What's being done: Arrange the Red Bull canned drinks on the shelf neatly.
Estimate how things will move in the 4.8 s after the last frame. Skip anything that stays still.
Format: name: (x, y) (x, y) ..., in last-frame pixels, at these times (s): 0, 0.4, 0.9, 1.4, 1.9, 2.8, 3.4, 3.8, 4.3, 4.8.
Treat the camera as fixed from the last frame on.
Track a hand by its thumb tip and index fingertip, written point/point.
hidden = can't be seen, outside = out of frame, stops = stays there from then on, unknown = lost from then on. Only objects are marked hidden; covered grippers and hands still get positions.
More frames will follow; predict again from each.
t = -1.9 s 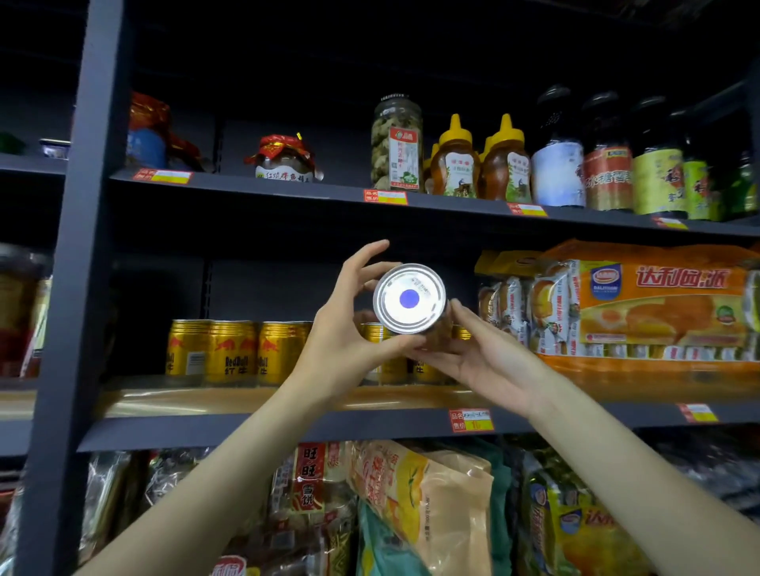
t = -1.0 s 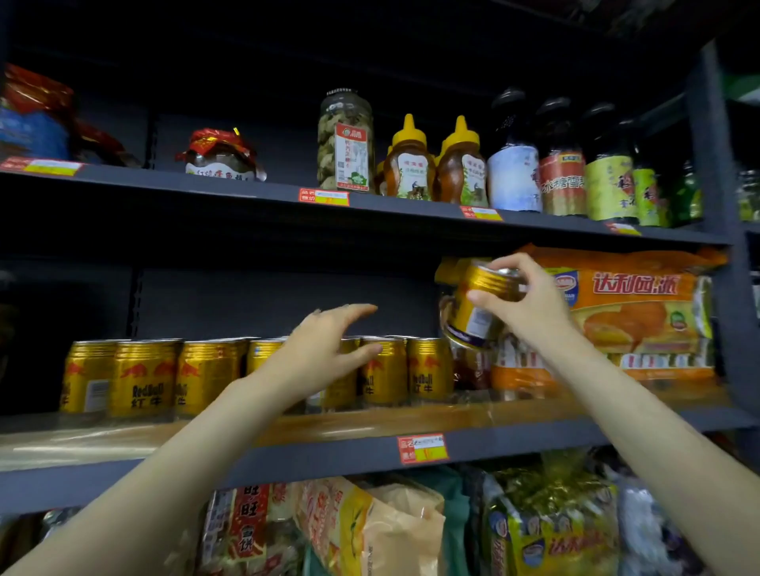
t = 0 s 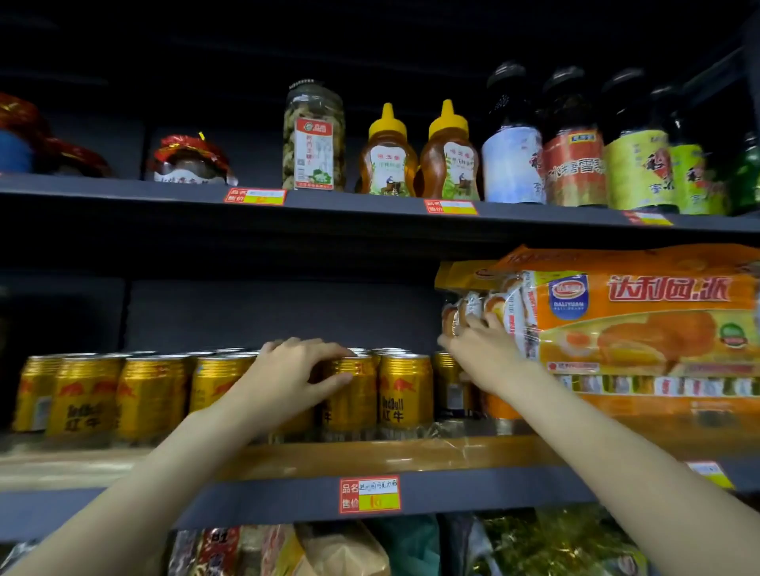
gold Red Bull can: (39, 394) (39, 394) (67, 398) (61, 396) outside (370, 325) (409, 320) (482, 373) (482, 394) (454, 395)
gold Red Bull can: hidden hidden hidden (123, 345) (106, 289) (478, 392) (467, 387) hidden hidden hidden
left hand: (353, 368)/(354, 342) (113, 364)/(126, 336) (75, 378)/(94, 330) (76, 368)/(64, 347) (42, 303)/(23, 238) (389, 302)/(371, 267) (418, 289)/(398, 269) (493, 339)/(469, 320) (472, 369)/(467, 337) (348, 368)/(360, 332)
right hand: (461, 356)/(438, 325) (273, 318)/(274, 285) (120, 339)/(135, 328) (114, 348)/(131, 331) (176, 281)/(198, 268) (476, 391)/(466, 344) (474, 343)/(466, 283) (493, 371)/(490, 324) (472, 402)/(466, 349) (432, 368)/(431, 326)

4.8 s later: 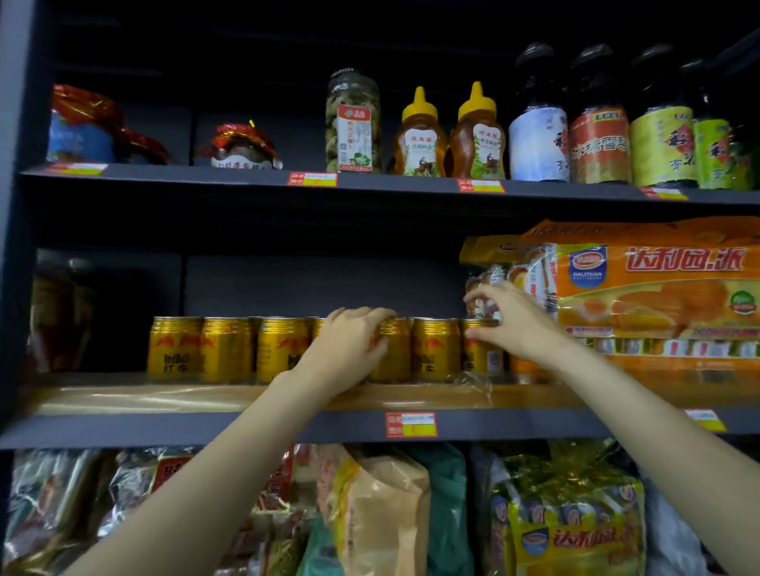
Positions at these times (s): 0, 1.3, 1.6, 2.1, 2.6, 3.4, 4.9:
gold Red Bull can: (481, 348) (461, 347) stops
gold Red Bull can: (175, 348) (379, 276) (499, 312) (500, 342) (492, 349) (482, 352) (482, 352)
gold Red Bull can: (436, 349) (436, 349) (436, 349) (436, 349) (436, 349) (442, 323) (362, 307)
left hand: (389, 327)/(398, 297) (399, 243)/(383, 228) (455, 268)/(441, 247) (413, 327)/(435, 315) (411, 325)/(431, 307) (369, 321)/(388, 296) (347, 346)/(336, 284)
right hand: (460, 328)/(459, 293) (385, 286)/(404, 225) (495, 316)/(506, 272) (491, 349)/(501, 310) (470, 355)/(492, 319) (431, 313)/(447, 282) (392, 298)/(406, 275)

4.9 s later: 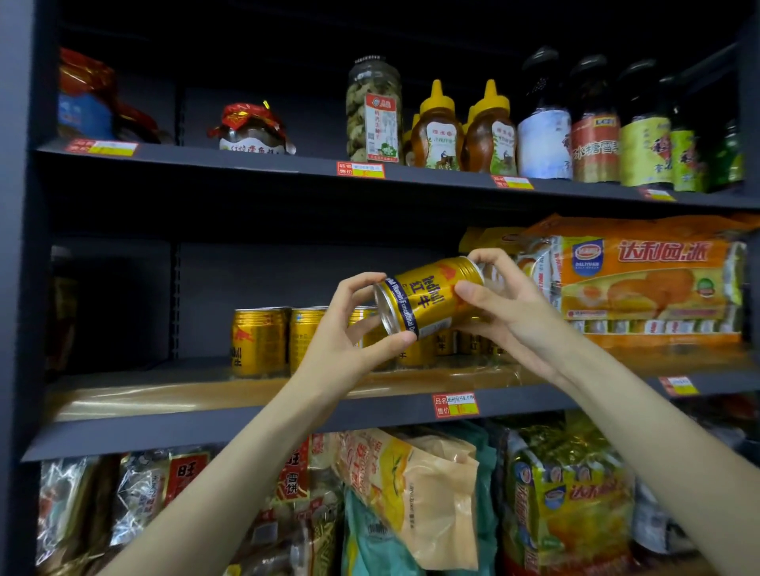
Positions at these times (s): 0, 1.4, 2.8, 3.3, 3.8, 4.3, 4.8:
gold Red Bull can: (430, 297) outside hidden hidden hidden hidden hidden
gold Red Bull can: hidden hidden hidden (448, 328) (445, 331) (487, 280) (427, 277)
left hand: (419, 334)/(391, 275) outside (444, 344)/(452, 328) (432, 327)/(415, 290) (420, 333)/(408, 296) (474, 319)/(443, 258) (422, 320)/(401, 242)
right hand: (459, 289)/(462, 266) outside (507, 337)/(510, 297) (438, 323)/(419, 278) (427, 327)/(410, 298) (489, 261)/(470, 239) (452, 246)/(438, 253)

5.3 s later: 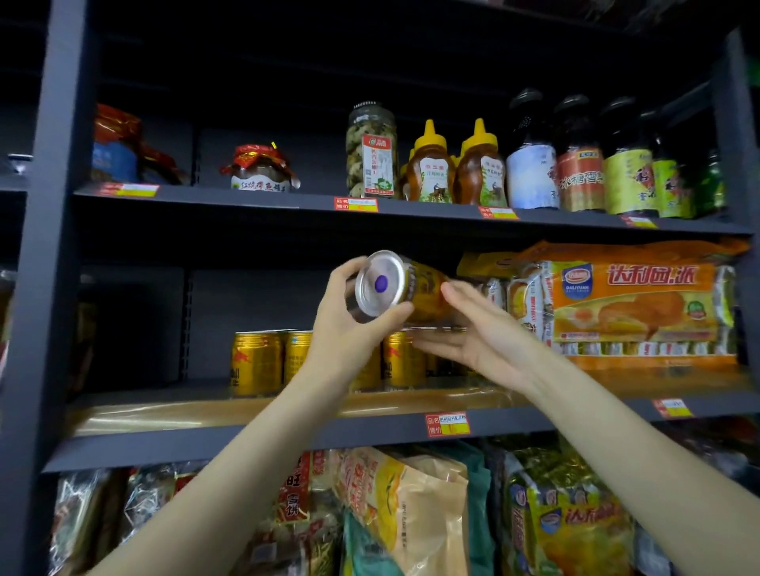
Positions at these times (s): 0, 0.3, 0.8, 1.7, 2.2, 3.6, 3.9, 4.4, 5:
gold Red Bull can: (406, 291) (412, 303) (401, 306) (435, 324) (270, 304) (200, 363) stops
left hand: (413, 305)/(374, 255) (419, 330)/(392, 263) (412, 330)/(383, 259) (431, 358)/(413, 307) (294, 310)/(245, 252) (415, 341)/(399, 318) (411, 342)/(394, 323) stops
right hand: (437, 287)/(421, 286) (434, 286)/(427, 283) (435, 303)/(429, 306) (431, 321)/(449, 276) (374, 270)/(369, 270) (433, 344)/(422, 310) (417, 349)/(404, 324) (424, 341)/(419, 327) (431, 332)/(440, 312)

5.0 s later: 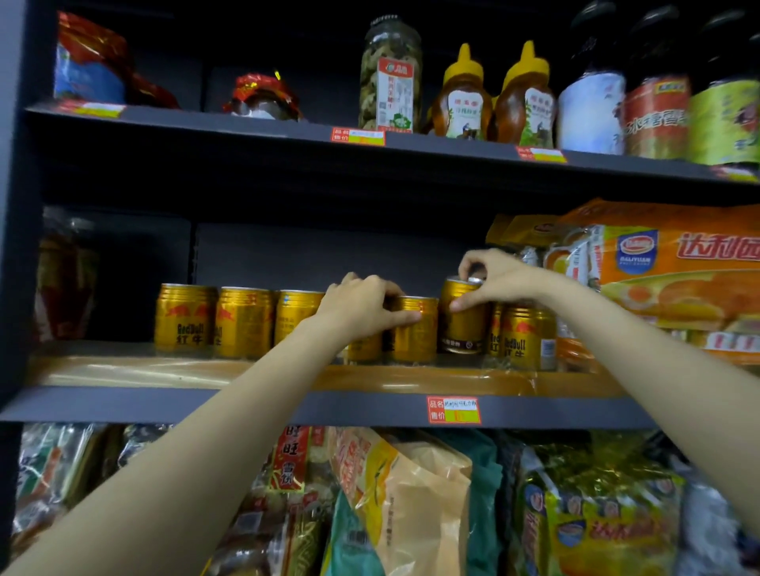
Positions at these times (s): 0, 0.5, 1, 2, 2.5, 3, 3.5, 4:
gold Red Bull can: (464, 316) (464, 256) (428, 264) (403, 251) (420, 252) (415, 252) (417, 256) (243, 240)
left hand: (421, 310)/(401, 285) (440, 273)/(451, 288) (426, 296)/(388, 226) (387, 279)/(368, 216) (411, 270)/(404, 251) (395, 278)/(380, 227) (412, 275)/(396, 228) (147, 261)/(160, 224)
right hand: (445, 304)/(458, 281) (482, 231)/(482, 216) (454, 233)/(434, 241) (441, 247)/(433, 227) (441, 243)/(437, 217) (443, 244)/(441, 220) (450, 228)/(443, 219) (257, 206)/(263, 213)

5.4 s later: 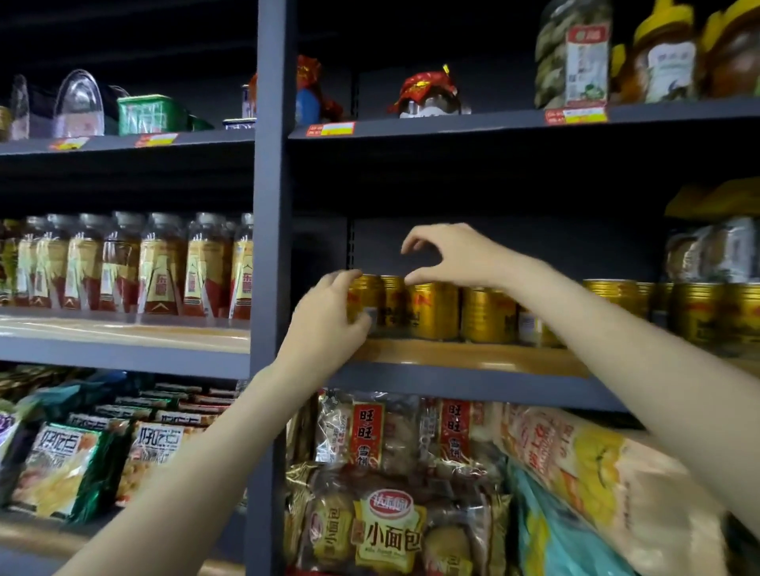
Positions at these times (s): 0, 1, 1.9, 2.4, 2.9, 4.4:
gold Red Bull can: hidden (639, 295) (674, 253) outside (668, 253) (628, 227)
left hand: (365, 307)/(360, 259) (651, 302)/(622, 270) (653, 301)/(620, 271) (733, 267)/(683, 233) (625, 304)/(622, 222) (599, 270)/(561, 211)
right hand: (400, 278)/(398, 254) (616, 309)/(575, 273) (650, 247)/(647, 209) outside/(758, 149) (700, 216)/(648, 222) (672, 250)/(648, 216)

